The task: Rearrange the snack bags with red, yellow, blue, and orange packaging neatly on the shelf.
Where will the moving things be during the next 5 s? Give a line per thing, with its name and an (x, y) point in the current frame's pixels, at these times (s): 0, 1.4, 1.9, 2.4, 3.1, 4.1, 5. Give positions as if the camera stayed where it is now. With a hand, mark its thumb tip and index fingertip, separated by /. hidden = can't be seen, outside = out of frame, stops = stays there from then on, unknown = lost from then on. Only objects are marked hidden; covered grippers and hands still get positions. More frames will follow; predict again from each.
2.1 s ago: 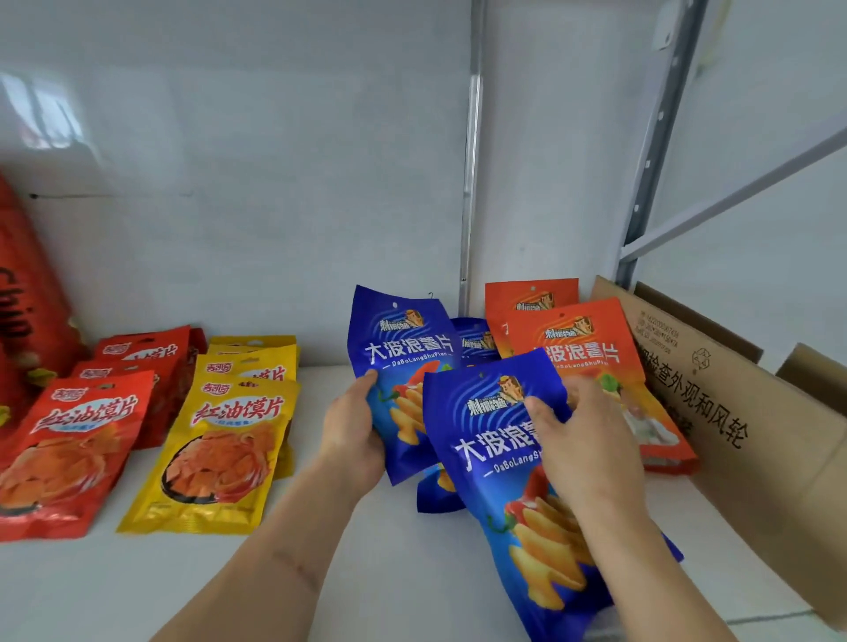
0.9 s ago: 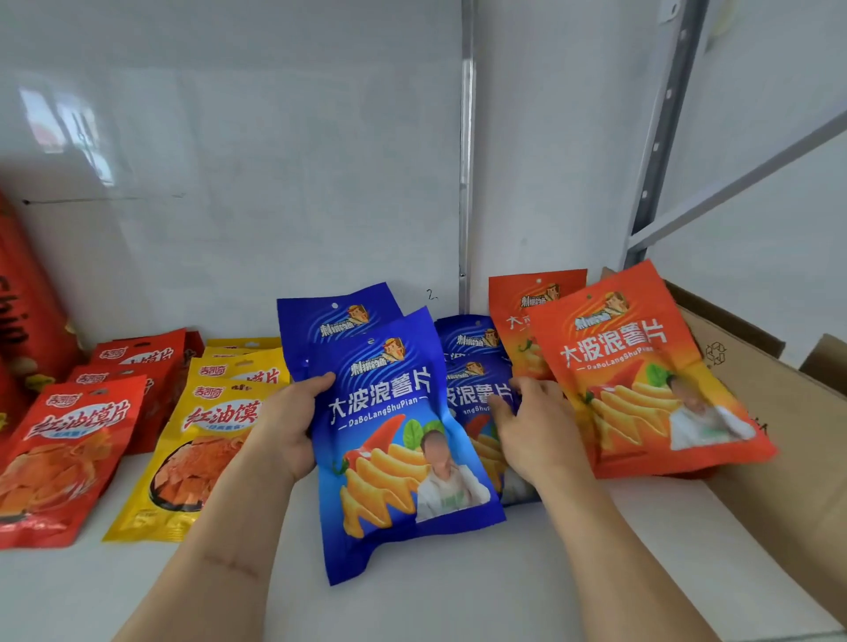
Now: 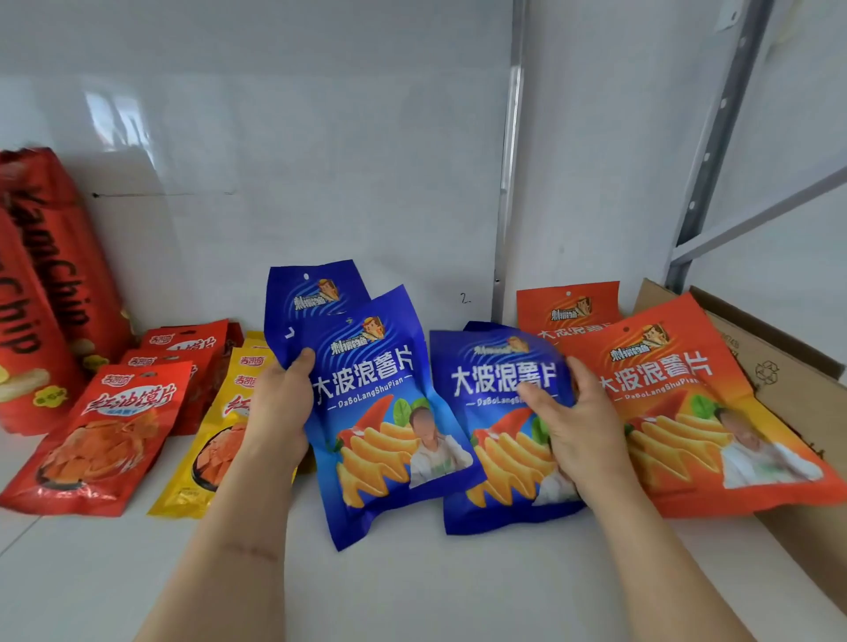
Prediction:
blue chip bag: (318, 324) (358, 310) (341, 305) (331, 306) (307, 289) (305, 290) (380, 276)
blue chip bag: (381, 417) (377, 369) (358, 364) (348, 366) (336, 343) (336, 326) (393, 312)
blue chip bag: (506, 426) (432, 457) (402, 444) (390, 443) (381, 422) (358, 392) (398, 349)
blue chip bag: (490, 328) (490, 328) (491, 387) (490, 388) (522, 311) (419, 452) (437, 457)
left hand: (312, 343)/(317, 354) (363, 341)/(361, 354) (340, 344)/(336, 352) (326, 345)/(321, 352) (308, 335)/(305, 341) (303, 326)/(305, 337) (379, 354)/(369, 352)
right hand: (523, 380)/(554, 354) (429, 403)/(463, 366) (489, 389)/(536, 373) (479, 395)/(534, 382) (525, 349)/(541, 344) (445, 431)/(457, 423) (436, 423)/(463, 394)

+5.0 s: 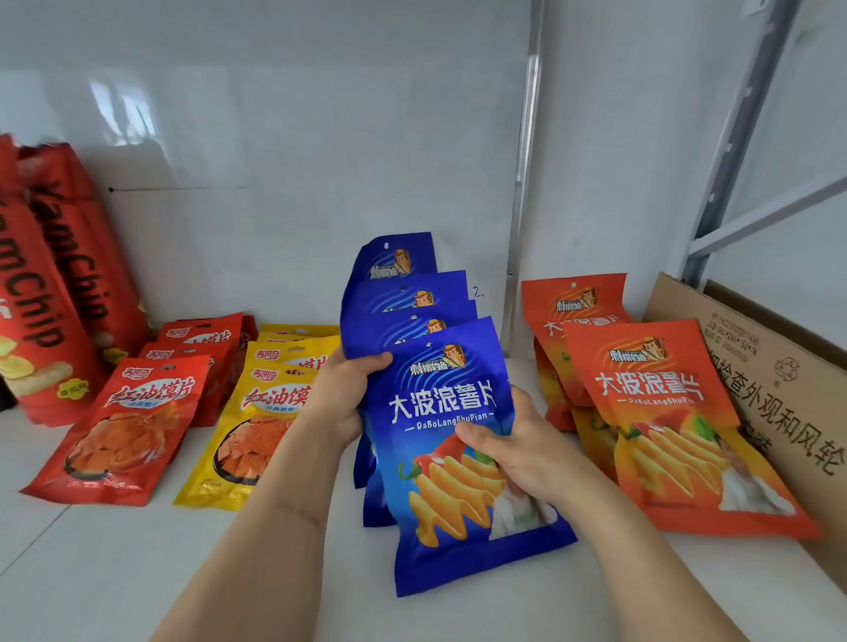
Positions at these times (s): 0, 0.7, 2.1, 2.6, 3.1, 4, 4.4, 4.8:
blue chip bag: (394, 271) (389, 296) stops
blue chip bag: (408, 307) (402, 330) (390, 316) stops
blue chip bag: (413, 344) (410, 357) (392, 348) stops
blue chip bag: (457, 453) (414, 451) (371, 473) stops
orange chip bag: (672, 428) (672, 428) (672, 427) (672, 441) (652, 446) (646, 427) (650, 420) (699, 463)
orange chip bag: (599, 402) (599, 402) (599, 402) (599, 402) (600, 375) (582, 330) (597, 315) (671, 339)
left hand: (395, 349)/(384, 347) (388, 361)/(351, 337) (591, 367)/(585, 378) (554, 346)/(567, 366) (562, 340)/(567, 347) (611, 348)/(588, 341) (610, 360)/(598, 336) (631, 352)/(627, 353)
right hand: (453, 419)/(479, 390) (405, 421)/(446, 393) (670, 435)/(696, 421) (684, 445)/(735, 426) (688, 432)/(739, 425) (678, 406)/(700, 403) (684, 366)/(704, 372) (719, 414)/(702, 408)

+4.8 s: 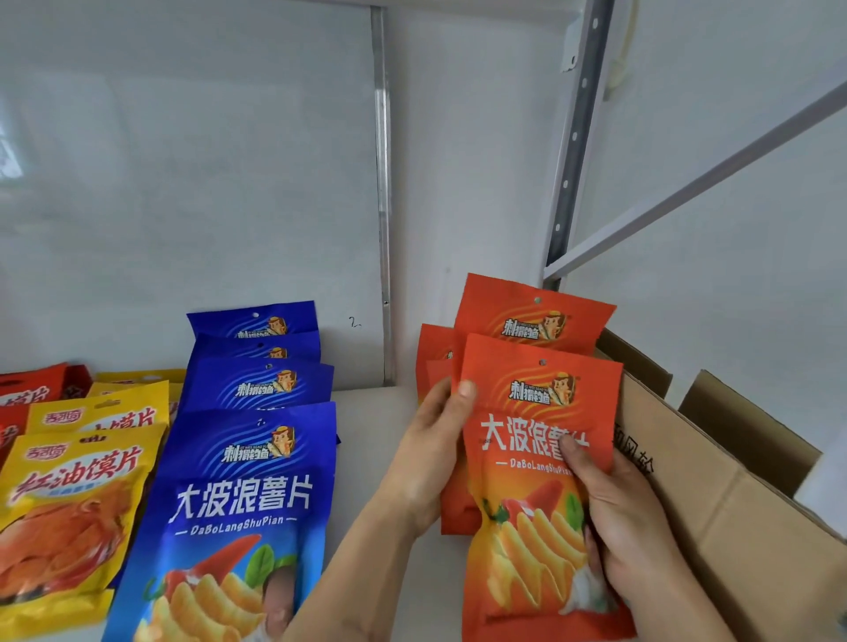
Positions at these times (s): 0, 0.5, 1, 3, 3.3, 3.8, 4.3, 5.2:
orange chip bag: (543, 487) (539, 492) (509, 501) (567, 495) (560, 499) (532, 503) (476, 490) (477, 494)
orange chip bag: (523, 364) (501, 383) (466, 400) (507, 417) (500, 424) (466, 424) (437, 386) (433, 376)
orange chip bag: (447, 390) (433, 399) (419, 368) (462, 392) (452, 406) (429, 405) (391, 381) hidden
orange chip bag: (437, 351) (437, 351) hidden (425, 356) (414, 352) (425, 319) (384, 338) (362, 366)
left hand: (475, 387)/(481, 383) (442, 394)/(448, 411) (384, 351)/(408, 361) (448, 394)/(448, 397) (408, 363)/(420, 368) (401, 338)/(429, 352) (397, 362)/(406, 393) (431, 398)/(404, 407)
right hand: (559, 436)/(549, 430) (546, 434)/(536, 435) (521, 436)/(522, 442) (547, 453)/(534, 434) (540, 454)/(533, 438) (519, 454)/(517, 434) (479, 436)/(474, 433) (492, 391)/(498, 393)

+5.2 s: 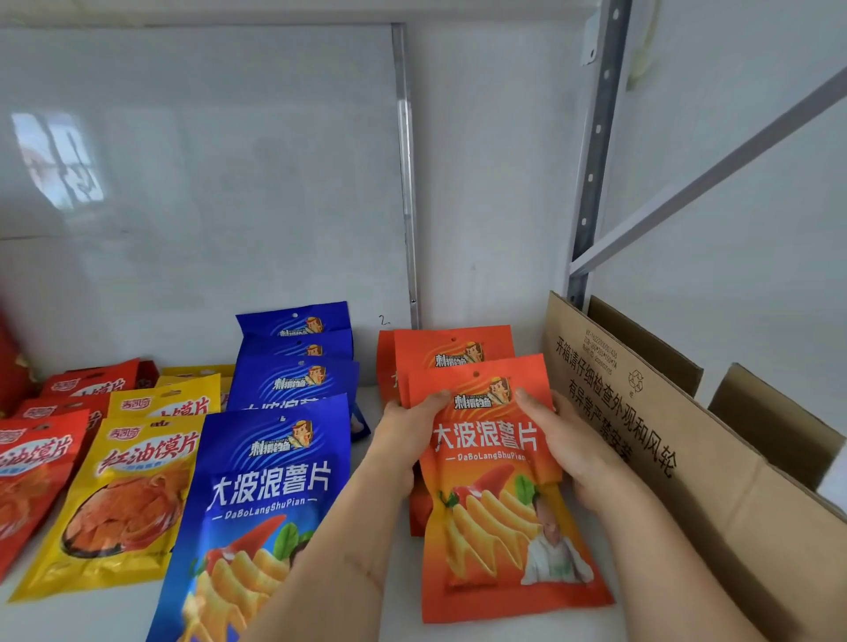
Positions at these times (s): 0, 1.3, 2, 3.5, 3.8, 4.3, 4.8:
blue chip bag: (294, 323) (294, 323) (294, 323) (293, 328) (297, 325) (302, 324) (314, 322)
blue chip bag: (294, 348) (294, 348) (294, 348) (292, 353) (298, 349) (306, 345) (320, 341)
blue chip bag: (294, 383) (294, 383) (294, 383) (292, 386) (300, 380) (315, 376) (327, 371)
blue chip bag: (262, 519) (262, 519) (262, 519) (283, 526) (293, 522) (312, 510) (324, 509)
orange chip bag: (496, 483) (487, 481) (495, 480) (516, 473) stops
left hand: (453, 391)/(430, 400) (437, 378)/(417, 394) (453, 399)/(397, 390) (257, 457)/(230, 448) (275, 434)/(247, 435) (283, 401)/(257, 408) (301, 394)/(287, 408)
right hand: (510, 384)/(521, 387) (503, 391)/(512, 392) (513, 426)/(535, 404) (296, 483)/(334, 445) (310, 467)/(338, 441) (331, 446)/(360, 425) (347, 444)/(384, 414)

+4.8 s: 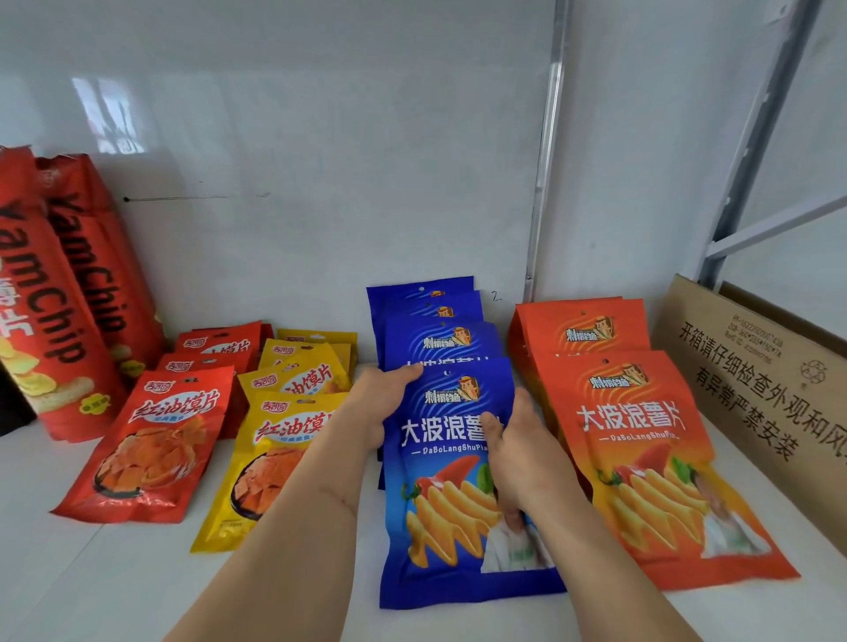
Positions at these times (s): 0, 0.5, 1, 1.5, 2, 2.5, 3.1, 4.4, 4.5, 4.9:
blue chip bag: (422, 295) (439, 291) stops
blue chip bag: (430, 314) (446, 312) stops
blue chip bag: (459, 477) (461, 462) (458, 459) (490, 462) stops
stack of yellow snack bags: (281, 443) (281, 443) (281, 443) (291, 447) (296, 441) (293, 437) (317, 426) (337, 424) stops
stack of red snack bags: (161, 426) (161, 426) (161, 426) (161, 426) (161, 426) (161, 426) (161, 426) (182, 420) (184, 420) (195, 420)
left hand: (428, 364)/(408, 378) (435, 361)/(415, 373) (368, 348)/(328, 326) (293, 428)/(252, 384) (281, 417)/(249, 385) (287, 390)/(272, 383) (313, 377)/(300, 379) (155, 418)/(142, 402) (159, 412)/(145, 398) (177, 378)/(180, 374)
right hand: (478, 416)/(509, 390) (486, 406)/(520, 386) (484, 395)/(510, 373) (290, 387)/(331, 362) (301, 401)/(337, 397) (292, 437)/(338, 408) (302, 430)/(348, 406) (170, 414)/(217, 393) (176, 411)/(225, 386) (192, 405)/(242, 379)

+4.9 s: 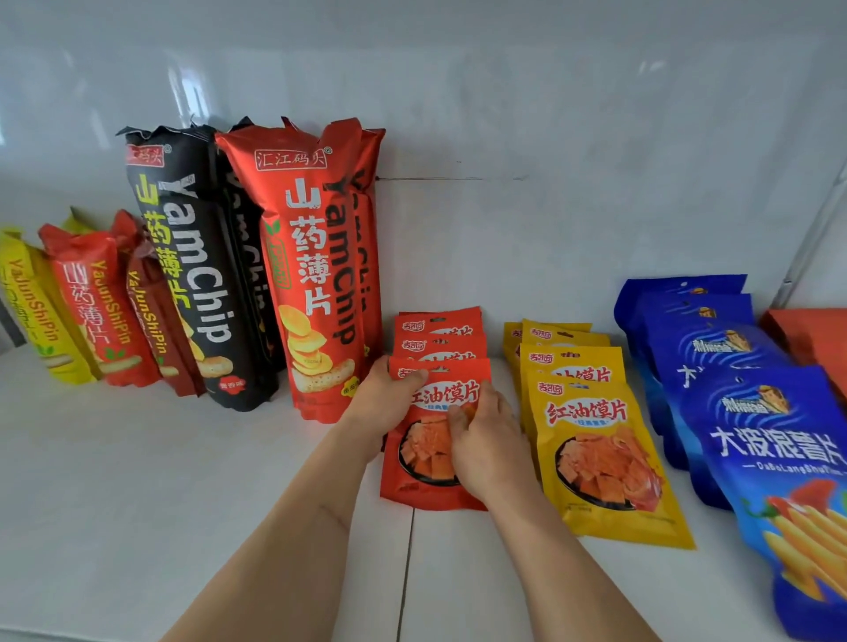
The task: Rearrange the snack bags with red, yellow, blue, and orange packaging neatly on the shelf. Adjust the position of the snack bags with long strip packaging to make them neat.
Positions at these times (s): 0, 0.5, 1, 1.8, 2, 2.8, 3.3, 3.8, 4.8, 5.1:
tall red YamChip bag: (311, 271) (311, 271) (311, 271) (311, 271) (311, 271) (333, 272) (344, 271) (348, 269) (326, 271) (326, 271)
left hand: (428, 367)/(417, 362) (431, 375)/(414, 361) (432, 371)/(404, 364) (331, 398)/(325, 380) (270, 373)/(274, 360) (213, 289)/(133, 247) (214, 244)/(123, 199) (227, 246)/(124, 209) (77, 226)/(74, 198) (108, 226)/(133, 200)
right hand: (454, 397)/(485, 372) (458, 406)/(484, 386) (456, 405)/(472, 392) (418, 390)/(434, 359) (357, 360)/(395, 324) (277, 382)/(367, 332) (288, 391)/(378, 342) (296, 389)/(380, 343) (94, 381)/(171, 340) (122, 367)/(197, 341)

